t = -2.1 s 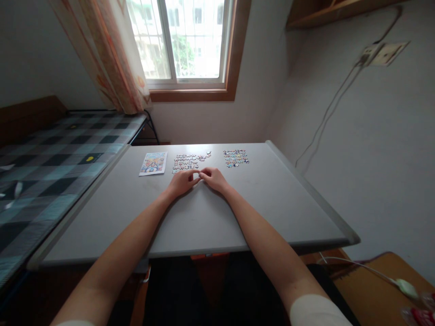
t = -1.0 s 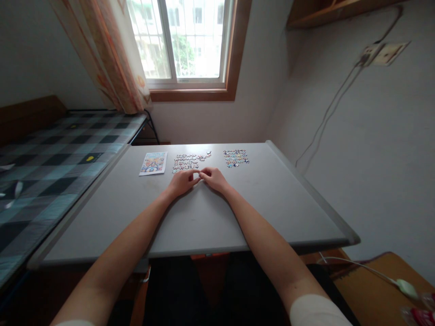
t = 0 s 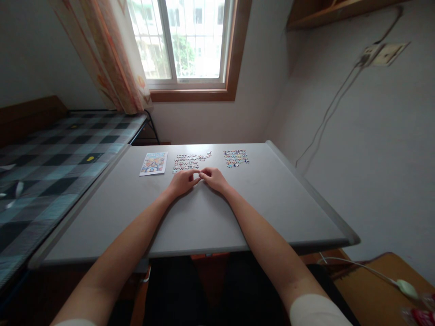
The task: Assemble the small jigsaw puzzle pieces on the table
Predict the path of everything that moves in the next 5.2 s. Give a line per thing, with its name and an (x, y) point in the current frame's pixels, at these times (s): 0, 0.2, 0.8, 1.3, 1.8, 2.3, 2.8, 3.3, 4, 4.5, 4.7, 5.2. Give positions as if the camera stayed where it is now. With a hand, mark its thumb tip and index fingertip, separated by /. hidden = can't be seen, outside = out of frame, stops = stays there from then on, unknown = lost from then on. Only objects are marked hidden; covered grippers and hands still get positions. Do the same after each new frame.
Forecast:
left hand: (200, 179)/(200, 174) (200, 179)/(200, 174) (200, 179)/(200, 174) (200, 179)/(200, 174) (201, 179)/(200, 174) (200, 178)/(200, 174) (199, 176)/(199, 173) (173, 166)/(173, 163) (174, 168)/(174, 167) (169, 165)/(167, 167) stops
right hand: (201, 175)/(199, 176) (201, 175)/(199, 176) (201, 175)/(199, 176) (201, 175)/(199, 176) (201, 174)/(199, 176) (200, 174)/(200, 176) (201, 172)/(201, 171) (202, 173)/(200, 173) (195, 179)/(192, 176) (179, 187)/(179, 178) stops

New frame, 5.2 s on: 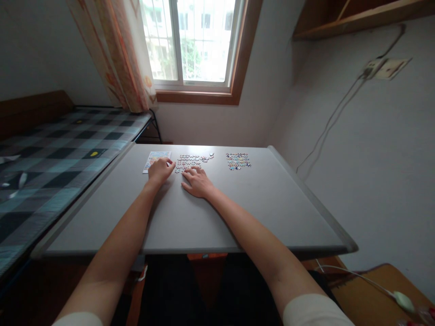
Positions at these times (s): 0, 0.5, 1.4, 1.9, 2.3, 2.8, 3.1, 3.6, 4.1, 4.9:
left hand: (175, 163)/(172, 165) (181, 163)/(178, 167) (202, 180)/(197, 184) (203, 182)/(198, 185) (205, 183)/(199, 185) (205, 183)/(200, 185) (205, 183)/(200, 185) (204, 182)/(199, 185) (204, 183)/(199, 185) (205, 182)/(202, 182)
right hand: (181, 184)/(181, 174) (190, 172)/(193, 164) (209, 171)/(210, 166) (210, 175)/(213, 171) (211, 174)/(213, 173) (210, 175)/(212, 173) (210, 176)/(212, 174) (211, 176)/(214, 175) (213, 176)/(218, 172) (209, 176)/(209, 174)

